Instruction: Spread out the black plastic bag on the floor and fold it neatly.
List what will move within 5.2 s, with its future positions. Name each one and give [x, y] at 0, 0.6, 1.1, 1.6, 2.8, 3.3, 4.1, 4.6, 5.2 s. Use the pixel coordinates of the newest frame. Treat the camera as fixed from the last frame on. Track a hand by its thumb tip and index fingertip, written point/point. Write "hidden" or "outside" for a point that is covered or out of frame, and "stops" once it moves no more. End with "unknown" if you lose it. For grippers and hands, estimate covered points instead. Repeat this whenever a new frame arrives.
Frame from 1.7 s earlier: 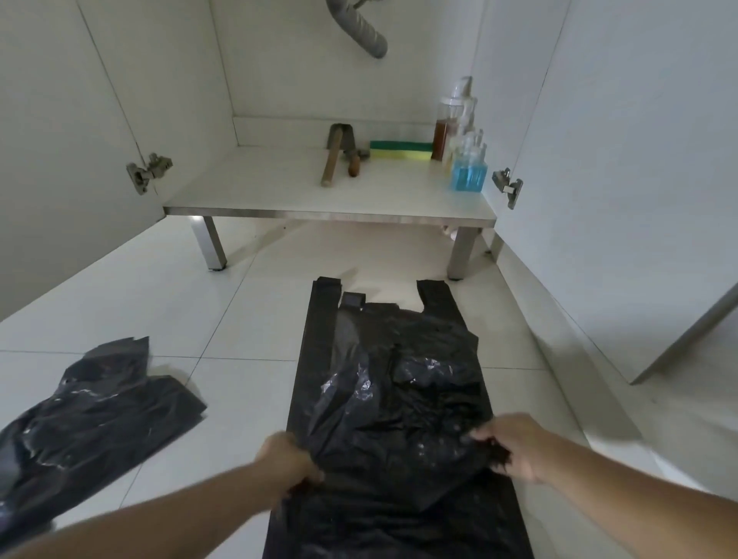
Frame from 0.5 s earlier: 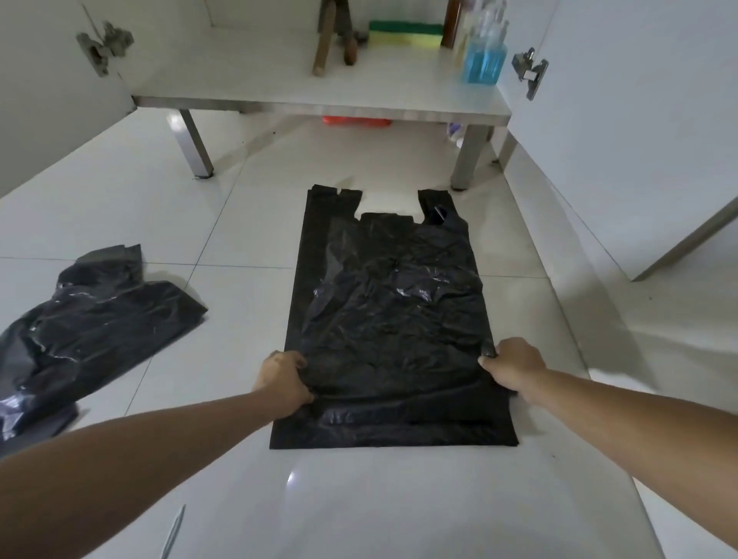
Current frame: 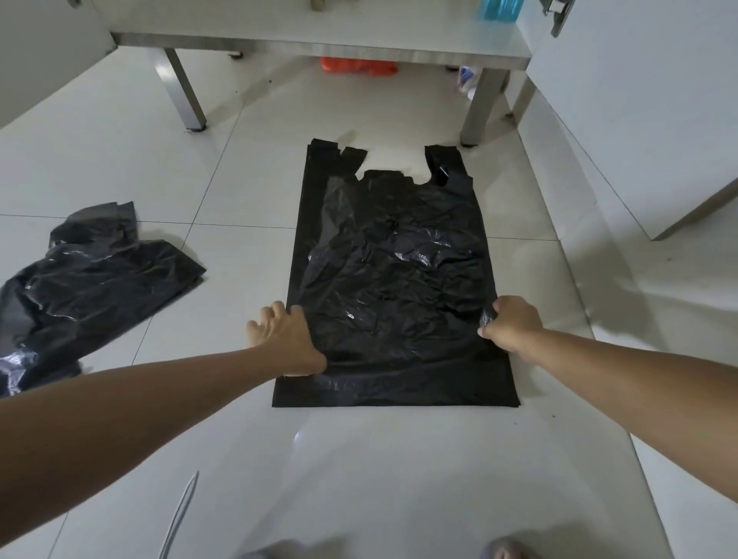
black plastic bag: [394, 277] [393, 280] [393, 281] [391, 279] [397, 252] [381, 264] [385, 259] [385, 267] [391, 274]
left hand: [319, 363]/[296, 319] [377, 370]/[349, 288] [382, 275]/[355, 229] [378, 284]/[353, 238] [366, 233]/[341, 204] [358, 217]/[340, 195] [313, 155]/[294, 153] [375, 223]/[366, 203] [369, 228]/[360, 200]
right hand: [477, 330]/[489, 319] [457, 257]/[475, 268] [446, 204]/[452, 224] [461, 203]/[456, 194] [466, 137]/[472, 140] [396, 219]/[406, 200] [394, 229]/[406, 214] [397, 223]/[405, 202] [415, 212]/[423, 190]

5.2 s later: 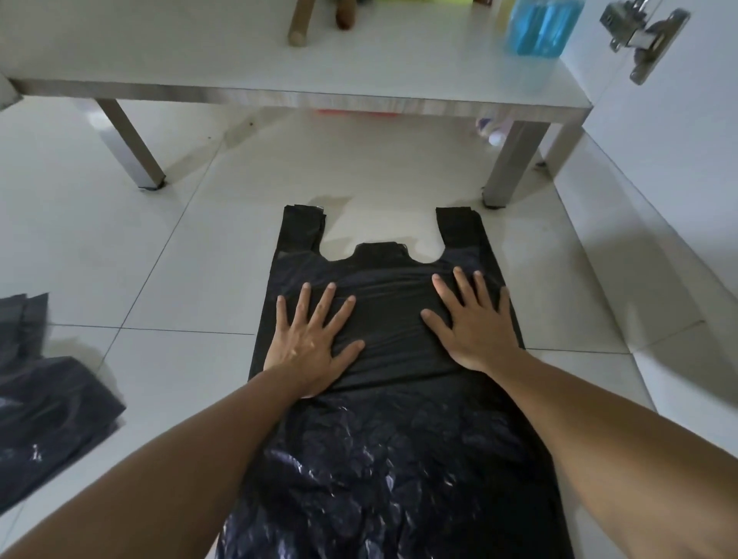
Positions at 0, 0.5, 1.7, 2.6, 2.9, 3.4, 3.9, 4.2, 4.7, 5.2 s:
black plastic bag: [392, 403] [389, 425] [392, 425] [394, 434] [392, 452] [389, 447] [381, 434] stops
black plastic bag: [40, 421] [40, 421] [40, 421] [40, 421] [40, 421] [40, 421] [40, 421] [40, 421] outside outside
left hand: [361, 340]/[350, 292] [357, 416]/[345, 358] outside/[345, 512] [290, 556]/[251, 480] outside outside [105, 512]/[106, 450] [11, 485]/[9, 451] outside outside
right hand: [426, 310]/[437, 274] [407, 402]/[417, 348] outside/[452, 500] outside/[507, 495] outside outside [239, 541]/[248, 446] [142, 497]/[163, 419] [129, 440]/[162, 378] outside

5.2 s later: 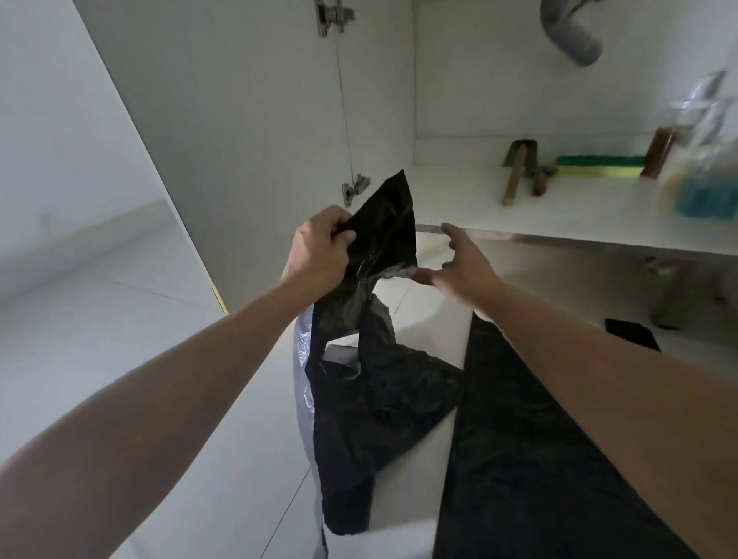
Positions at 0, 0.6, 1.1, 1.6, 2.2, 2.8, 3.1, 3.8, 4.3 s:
black plastic bag: [346, 288] [432, 236] [646, 196] [600, 368] [574, 434] [565, 446] [570, 445] [578, 469] [576, 478]
left hand: [344, 232]/[353, 229] [405, 183]/[409, 167] [537, 178]/[556, 155] [496, 420]/[520, 419] [469, 478]/[472, 422] [474, 491]/[456, 457] [477, 495]/[461, 459] [469, 512]/[465, 492] [475, 539]/[460, 483]
right hand: [404, 269]/[443, 222] [575, 159]/[575, 160] outside [683, 486]/[689, 485] outside/[619, 519] [694, 558]/outside outside outside outside

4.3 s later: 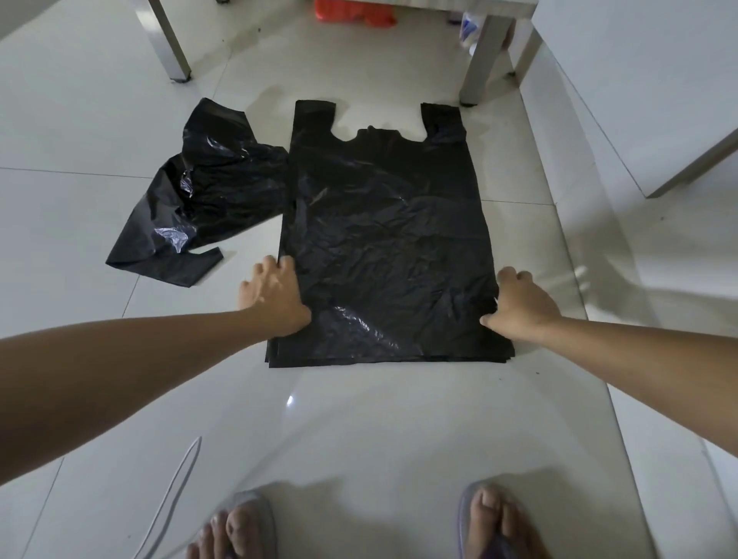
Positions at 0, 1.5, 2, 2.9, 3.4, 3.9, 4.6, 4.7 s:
left hand: [301, 306]/[285, 270] [359, 282]/[343, 239] [358, 253]/[339, 217] [295, 195]/[259, 178] [366, 215]/[351, 182] [375, 190]/[359, 160] [381, 180]/[366, 151] [378, 180]/[361, 151]
right hand: [481, 320]/[500, 288] [414, 282]/[419, 250] [408, 268]/[418, 239] [405, 225]/[416, 201] [409, 202]/[420, 182] [404, 181]/[414, 161] [403, 178]/[412, 155] [406, 174]/[416, 151]

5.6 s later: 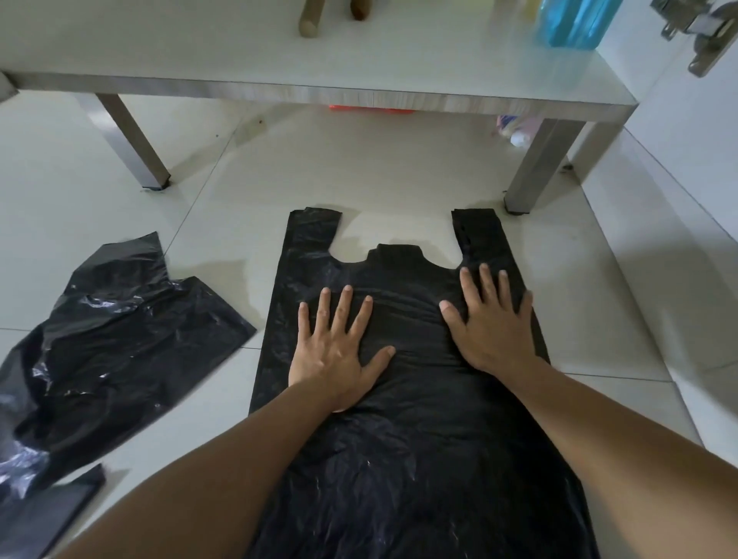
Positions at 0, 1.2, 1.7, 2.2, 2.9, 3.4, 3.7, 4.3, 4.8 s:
black plastic bag: [409, 421] [400, 409] [409, 409] [405, 407] [408, 421] [411, 455] [414, 462] [408, 453] [404, 473]
left hand: [392, 345]/[367, 291] [350, 234]/[317, 206] [429, 306]/[415, 261] [433, 308]/[416, 261] [421, 303]/[405, 279] [394, 466]/[374, 388] [386, 538]/[368, 442] [290, 493]/[254, 448] outside/[367, 518]
right hand: [444, 297]/[466, 264] [445, 301]/[468, 264] [446, 301]/[467, 266] [452, 255]/[471, 226] [455, 342]/[463, 299] [439, 443]/[444, 380] [441, 507]/[450, 429] [537, 520]/[555, 454] outside/[428, 516]

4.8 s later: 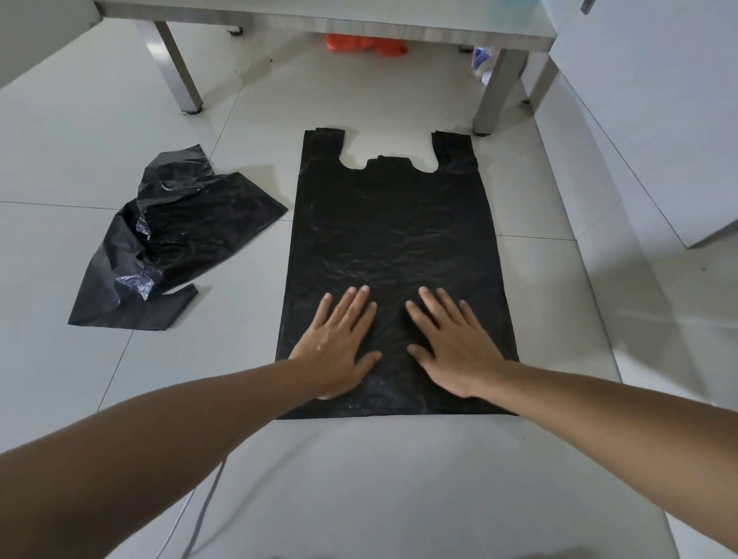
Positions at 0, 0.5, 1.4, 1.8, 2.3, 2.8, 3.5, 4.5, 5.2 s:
black plastic bag: [173, 233] [173, 233] [173, 233] [177, 231] [199, 205] outside [427, 25] [390, 275] [390, 277]
left hand: [380, 348]/[372, 298] [367, 372]/[361, 320] [249, 279]/[242, 261] [184, 264]/[193, 258] [137, 170]/[144, 153] outside outside [297, 316]/[299, 271] [311, 319]/[312, 283]
right hand: [408, 342]/[409, 296] [422, 365]/[425, 325] [367, 293]/[381, 249] [273, 254]/[287, 222] [256, 191]/[283, 126] outside outside [467, 348]/[436, 335] [469, 384]/[439, 374]

